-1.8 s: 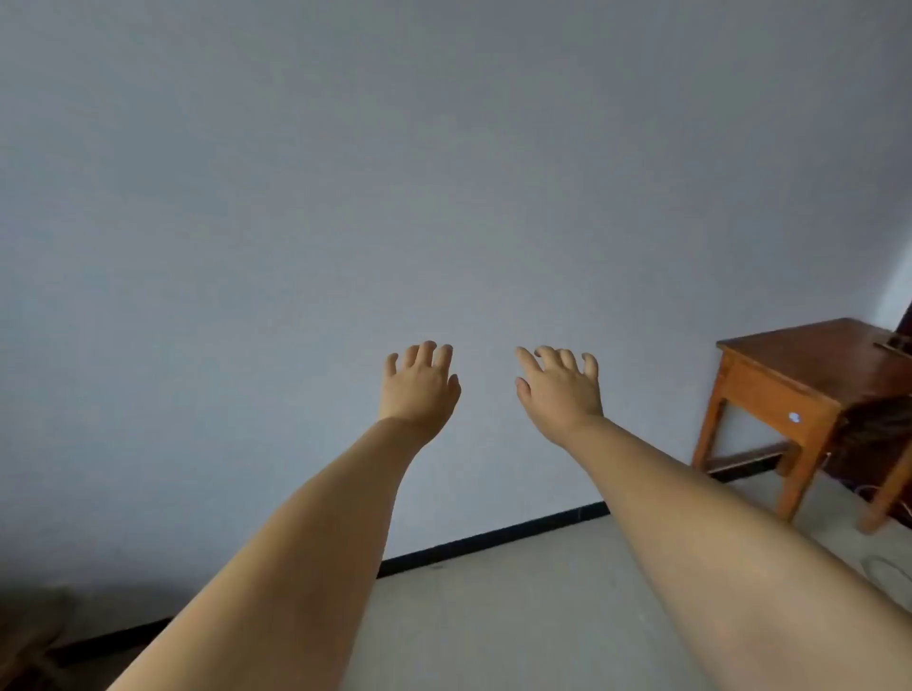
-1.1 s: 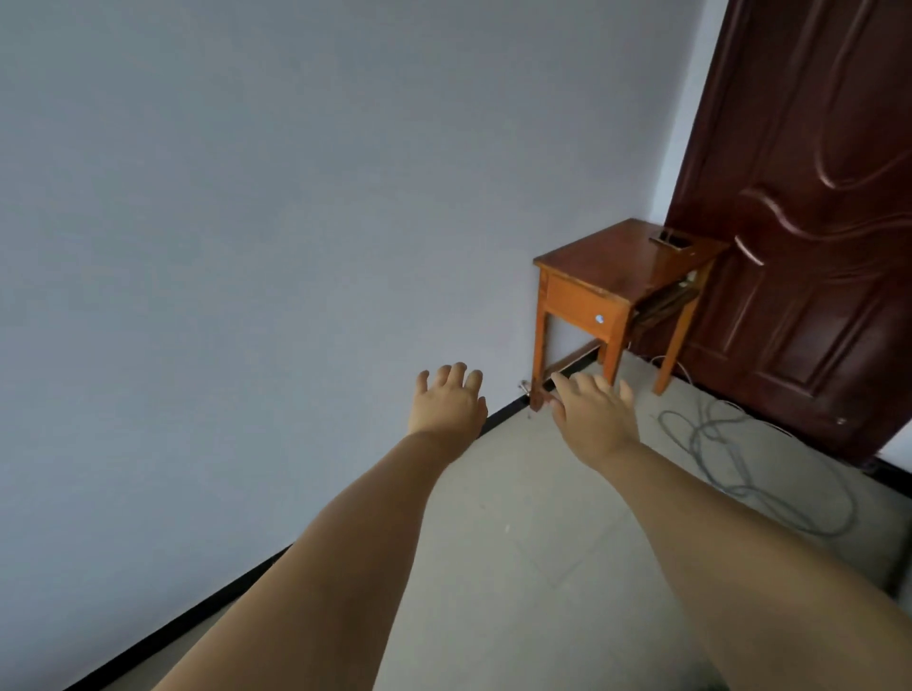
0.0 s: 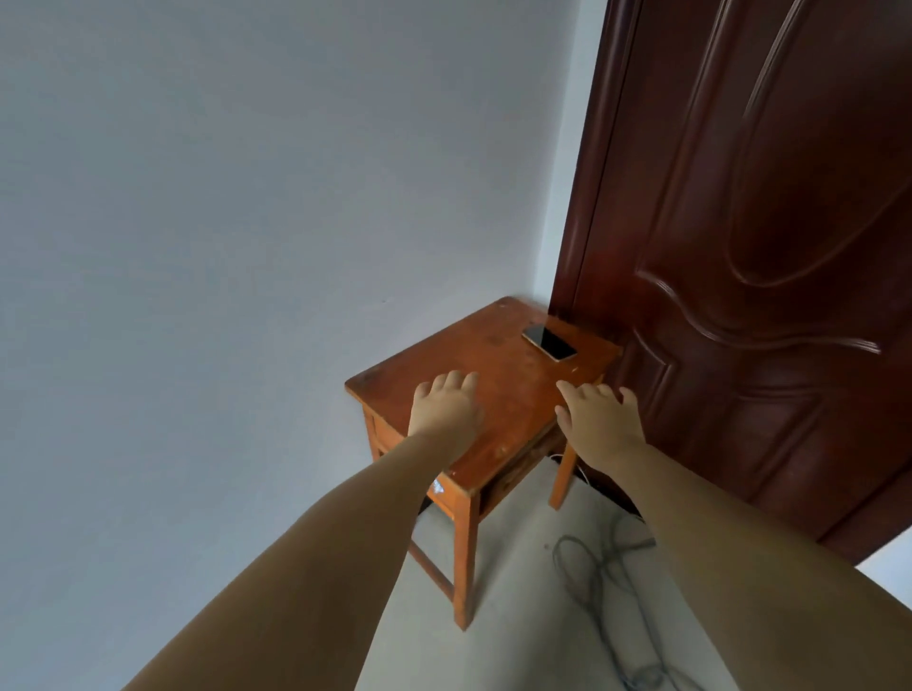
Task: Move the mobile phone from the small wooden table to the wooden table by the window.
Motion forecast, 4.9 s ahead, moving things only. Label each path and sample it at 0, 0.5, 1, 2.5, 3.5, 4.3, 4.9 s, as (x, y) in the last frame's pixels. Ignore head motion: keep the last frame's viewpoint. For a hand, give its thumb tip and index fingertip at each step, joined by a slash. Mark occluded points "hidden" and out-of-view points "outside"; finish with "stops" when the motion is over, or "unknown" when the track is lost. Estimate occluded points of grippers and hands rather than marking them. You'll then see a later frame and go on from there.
black smartphone: (549, 342) (549, 342) (547, 340) (437, 312) outside hidden hidden
left hand: (475, 399)/(474, 372) (515, 329)/(507, 317) (511, 343)/(501, 337) (399, 353)/(385, 348) outside unknown
right hand: (560, 405)/(561, 380) (572, 323)/(572, 317) (542, 335)/(560, 331) (433, 337)/(436, 311) outside unknown

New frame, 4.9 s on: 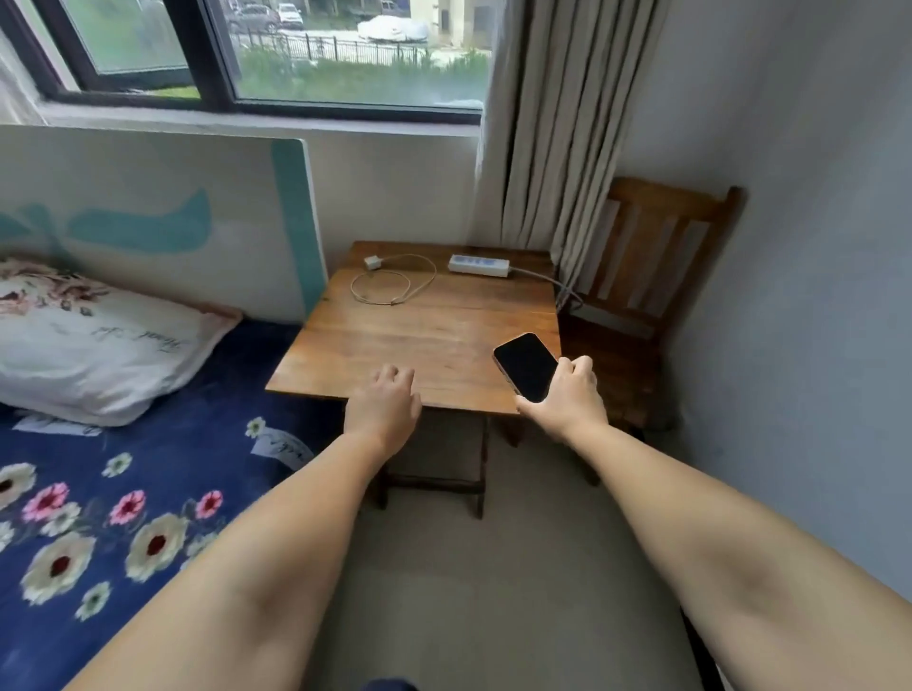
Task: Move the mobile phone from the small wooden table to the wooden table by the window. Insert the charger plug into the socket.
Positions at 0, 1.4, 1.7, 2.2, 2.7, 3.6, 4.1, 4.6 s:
black smartphone: (536, 376) (478, 258) (476, 263) (453, 231) stops
white charger plug with cable: (373, 262) (373, 262) (373, 262) (373, 262) (372, 263) (486, 253) (474, 249) (470, 248)
left hand: (415, 391)/(408, 376) (451, 308)/(450, 299) (450, 309)/(450, 300) (409, 306)/(401, 299) (389, 302)/(383, 306) (421, 294)/(417, 296) (421, 292)/(419, 296) (425, 283)/(427, 287)
right hand: (514, 396)/(555, 374) (478, 310)/(502, 302) (478, 312)/(504, 304) (427, 263)/(433, 259) (376, 269)/(372, 258) (484, 258)/(491, 250) (478, 252)/(482, 250) (478, 254)/(475, 254)

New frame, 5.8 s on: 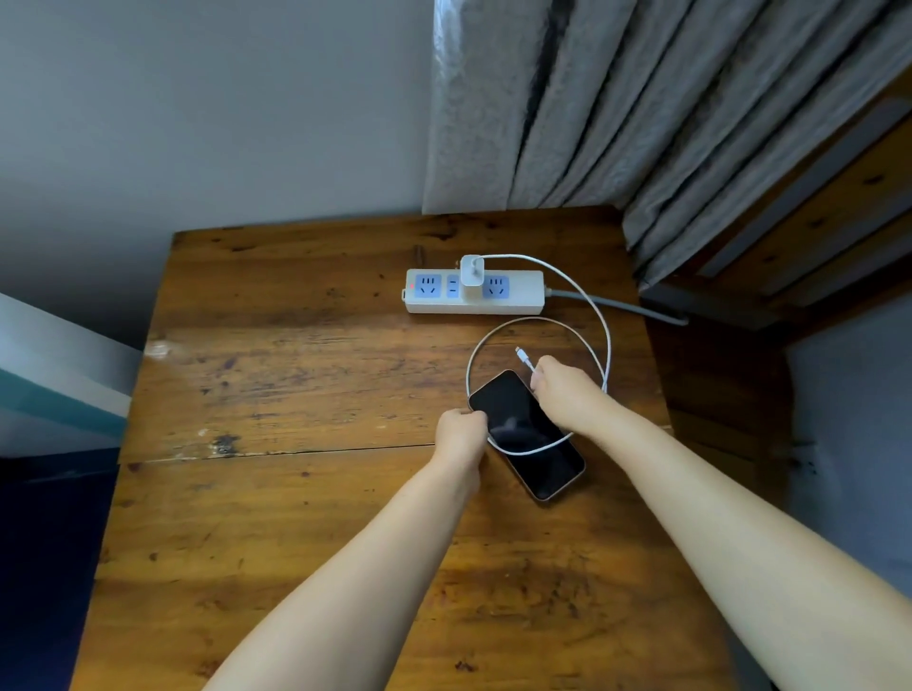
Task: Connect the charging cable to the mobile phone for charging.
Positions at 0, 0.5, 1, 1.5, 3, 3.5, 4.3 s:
black smartphone: (526, 435) (485, 383) (360, 327) (317, 358) (268, 368) (245, 377) (150, 439)
left hand: (479, 421)/(487, 416) (473, 366)/(478, 366) (349, 311)/(361, 298) (316, 339)/(331, 331) (237, 326)/(315, 311) (220, 336)/(299, 316) (154, 422)/(202, 408)
right hand: (546, 383)/(540, 381) (500, 327)/(490, 348) (483, 319)/(454, 323) (407, 388)/(379, 387) (379, 359)/(353, 350) (363, 363)/(339, 353) (274, 407)/(249, 409)

